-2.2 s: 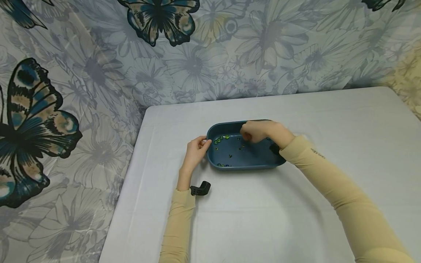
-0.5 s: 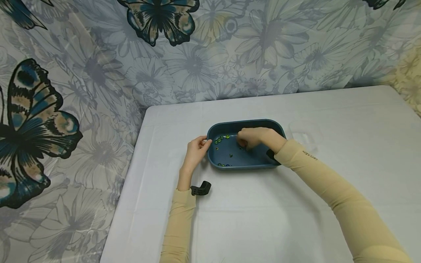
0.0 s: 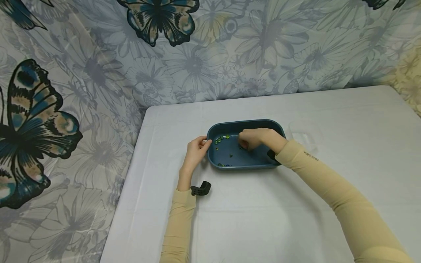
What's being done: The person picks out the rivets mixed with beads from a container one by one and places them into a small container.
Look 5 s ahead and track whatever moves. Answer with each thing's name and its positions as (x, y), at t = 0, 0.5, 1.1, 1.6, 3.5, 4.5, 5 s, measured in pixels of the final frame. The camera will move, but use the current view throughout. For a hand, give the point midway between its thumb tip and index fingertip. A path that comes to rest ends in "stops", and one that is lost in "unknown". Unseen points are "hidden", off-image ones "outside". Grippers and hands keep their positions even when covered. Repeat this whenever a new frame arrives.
right hand: (253, 150) (255, 150) (261, 148) (266, 146) (286, 136) (301, 135) (303, 135)

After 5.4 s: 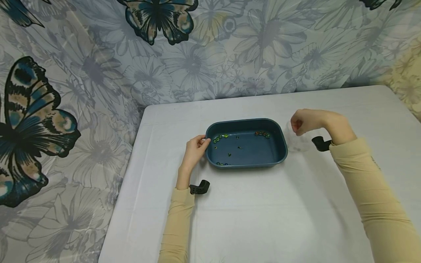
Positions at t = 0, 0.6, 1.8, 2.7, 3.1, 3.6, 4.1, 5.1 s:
right hand: (304, 134) (307, 134) (277, 131) (254, 137) (249, 139) (245, 142) (244, 145) (245, 148)

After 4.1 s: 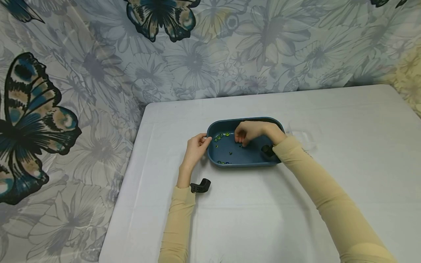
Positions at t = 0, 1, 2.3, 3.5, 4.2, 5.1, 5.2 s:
small dark metal rivet: (240, 146) (240, 146) (241, 147) (241, 144) (246, 138) (265, 131) (268, 130)
right hand: (246, 144) (246, 147) (248, 148) (247, 143) (252, 136) (271, 129) (274, 129)

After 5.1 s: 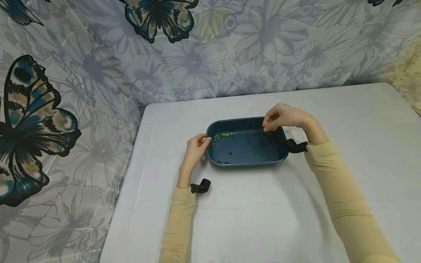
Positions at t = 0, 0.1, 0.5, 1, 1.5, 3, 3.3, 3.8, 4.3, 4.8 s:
small dark metal rivet: (264, 130) (267, 129) (275, 130) (287, 130) (295, 131) hidden hidden hidden hidden hidden
right hand: (270, 128) (273, 128) (283, 127) (295, 127) (303, 128) (292, 127) (281, 126) (265, 128) (252, 134) (243, 139)

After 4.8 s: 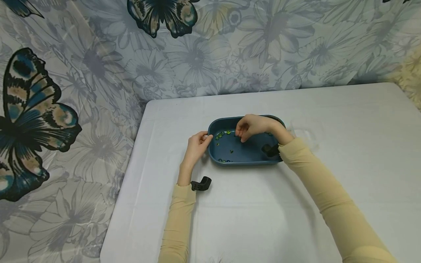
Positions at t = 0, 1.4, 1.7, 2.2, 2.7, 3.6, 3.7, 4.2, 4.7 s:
right hand: (245, 138) (239, 148) (238, 149) (237, 152) (238, 153) (238, 150) (238, 150) (238, 147) (242, 143)

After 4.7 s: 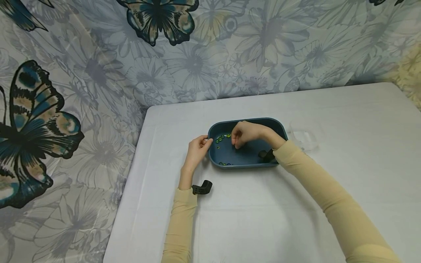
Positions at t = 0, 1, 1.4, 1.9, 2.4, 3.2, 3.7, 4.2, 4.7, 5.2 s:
small dark metal rivet: (235, 147) (246, 139) (252, 136) (259, 132) (269, 129) (285, 128) (294, 129) (299, 129) hidden hidden
right hand: (241, 146) (252, 138) (258, 135) (266, 130) (275, 127) (291, 125) (302, 126) (307, 126) (305, 124) (290, 120)

